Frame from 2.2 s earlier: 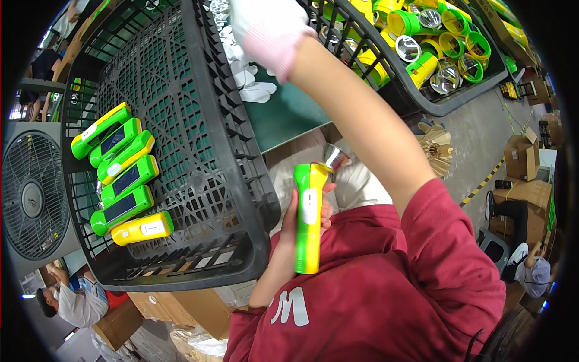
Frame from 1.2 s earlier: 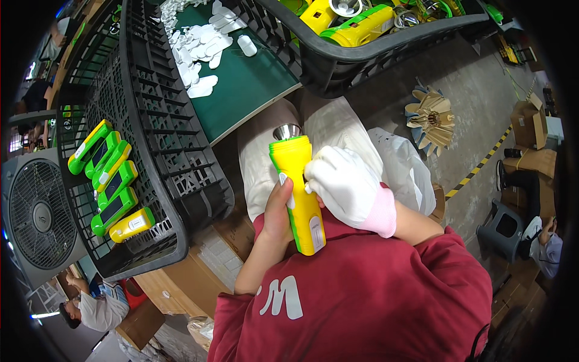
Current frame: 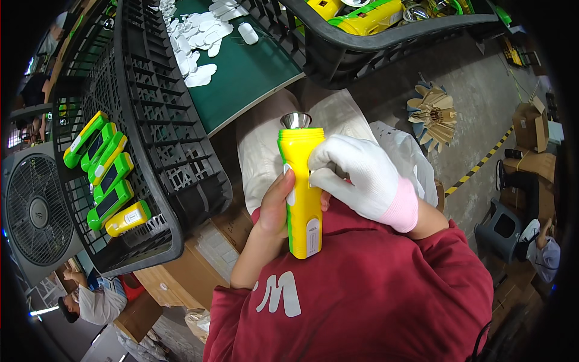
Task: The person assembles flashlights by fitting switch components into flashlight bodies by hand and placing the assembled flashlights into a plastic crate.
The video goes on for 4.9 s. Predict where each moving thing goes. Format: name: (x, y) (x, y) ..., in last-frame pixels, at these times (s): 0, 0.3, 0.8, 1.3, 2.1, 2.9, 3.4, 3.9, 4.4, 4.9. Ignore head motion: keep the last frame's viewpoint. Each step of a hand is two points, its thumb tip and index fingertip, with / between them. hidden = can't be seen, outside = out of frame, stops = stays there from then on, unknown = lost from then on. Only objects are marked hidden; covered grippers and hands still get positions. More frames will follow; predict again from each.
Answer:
yellow and green flashlight: (303, 190) (302, 195) (301, 196) (298, 191) (300, 206) (270, 202) (185, 278) (50, 214) (86, 111) (86, 123)
left hand: (280, 168)/(320, 165) (280, 176)/(328, 171) (281, 186)/(329, 171) (283, 192)/(327, 166) (301, 217)/(323, 178) (317, 204)/(253, 142) (239, 284)/(215, 174) (32, 203)/(46, 173) (80, 103)/(84, 111) (95, 111)/(90, 112)
right hand: (320, 183)/(322, 171) (314, 184)/(314, 164) (309, 185)/(298, 160) (313, 186)/(296, 157) (320, 200)/(295, 164) (319, 238)/(306, 188) (288, 238)/(240, 239) (335, 176)/(306, 150) (269, 160)/(256, 136) (242, 164)/(228, 147)

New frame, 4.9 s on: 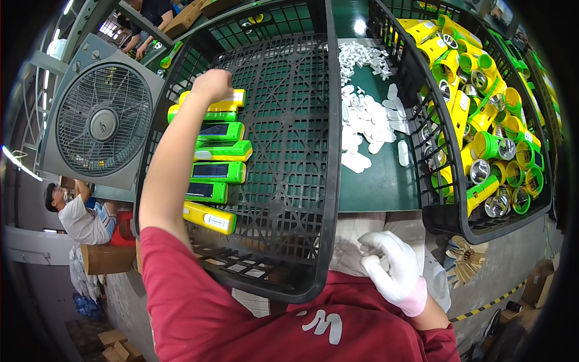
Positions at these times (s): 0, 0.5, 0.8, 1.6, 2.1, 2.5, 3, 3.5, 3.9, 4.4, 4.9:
yellow and green flashlight: (215, 99) (229, 82) stops
yellow and green flashlight: (206, 114) (204, 111) (224, 111) (287, 174) outside outside (338, 326) (331, 287) (338, 285) (363, 265) (361, 266)
left hand: (227, 94)/(220, 89) (230, 120)/(234, 103) (247, 121)/(253, 101) (266, 156)/(292, 128) (335, 312)/(373, 299) (336, 302)/(365, 287) (305, 307)/(337, 257) (314, 287)/(340, 219) (337, 272)/(349, 217) (356, 268)/(369, 218) (357, 270)/(375, 214)
right hand: (368, 259)/(366, 243) (374, 264)/(372, 251) (373, 265)/(371, 251) (351, 257)/(379, 211) (343, 337)/(386, 344) (343, 336)/(392, 334) (325, 306)/(361, 261) (348, 274)/(362, 229) (361, 265)/(379, 214) (376, 259)/(392, 231) (385, 261)/(403, 214)

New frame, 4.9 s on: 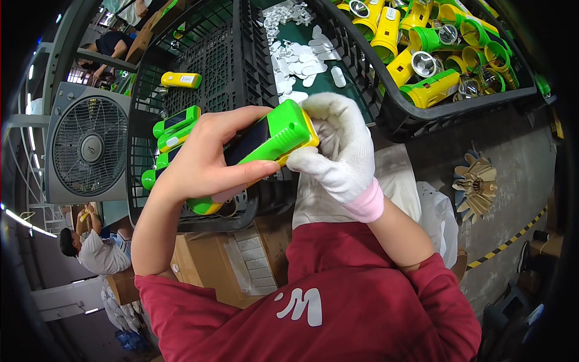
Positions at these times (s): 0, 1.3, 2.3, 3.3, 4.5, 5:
yellow and green flashlight: (255, 154) (186, 116) (179, 101) (174, 105) stops
white oval switch cover: hidden hidden hidden hidden (332, 233) (331, 249)
left hand: (273, 170)/(277, 115) (164, 127)/(165, 106) (168, 102)/(173, 97) (167, 95)/(174, 84) (325, 242)/(337, 247) unknown
right hand: (290, 149)/(307, 107) (283, 165)/(295, 119) (304, 145)/(305, 126) (316, 74)/(319, 68) (427, 55)/(412, 38) (431, 37)/(417, 25)

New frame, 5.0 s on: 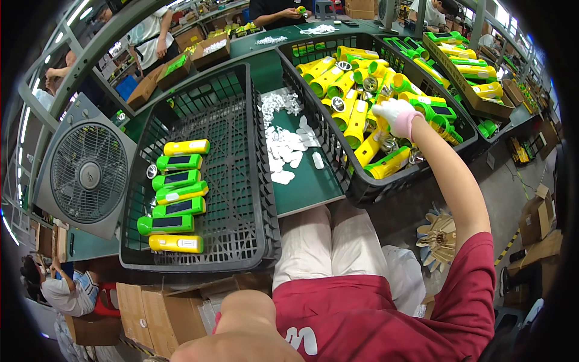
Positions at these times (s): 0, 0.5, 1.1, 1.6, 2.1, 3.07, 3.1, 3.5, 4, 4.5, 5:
yellow and green flashlight: (384, 95) (406, 102) (341, 255) (315, 259) (298, 280) (300, 227) (303, 228) (307, 226) (311, 228) (320, 235) (325, 244)
white oval switch cover: (328, 268) (338, 265) (332, 266) hidden hidden (329, 230) (332, 232) (329, 226) (328, 225) (327, 235) (324, 238)
right hand: (390, 124)/(381, 115) (426, 95)/(445, 78) (348, 252)/(366, 238) (323, 267)/(324, 260) (335, 276)/(335, 273) (336, 221)/(338, 223) (335, 219)/(336, 222) (336, 216)/(329, 215) (332, 221)/(331, 209) (337, 236)/(335, 232) (336, 243)/(337, 241)

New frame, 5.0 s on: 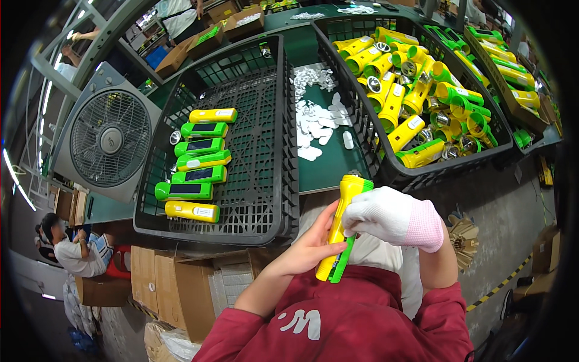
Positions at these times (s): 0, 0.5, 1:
yellow and green flashlight: (344, 228) (335, 218) (331, 232)
left hand: (346, 245)/(343, 201) (343, 238)/(329, 189) (342, 234)/(343, 208)
right hand: (356, 230)/(357, 227) (349, 219)/(341, 199) (346, 217)/(352, 192)

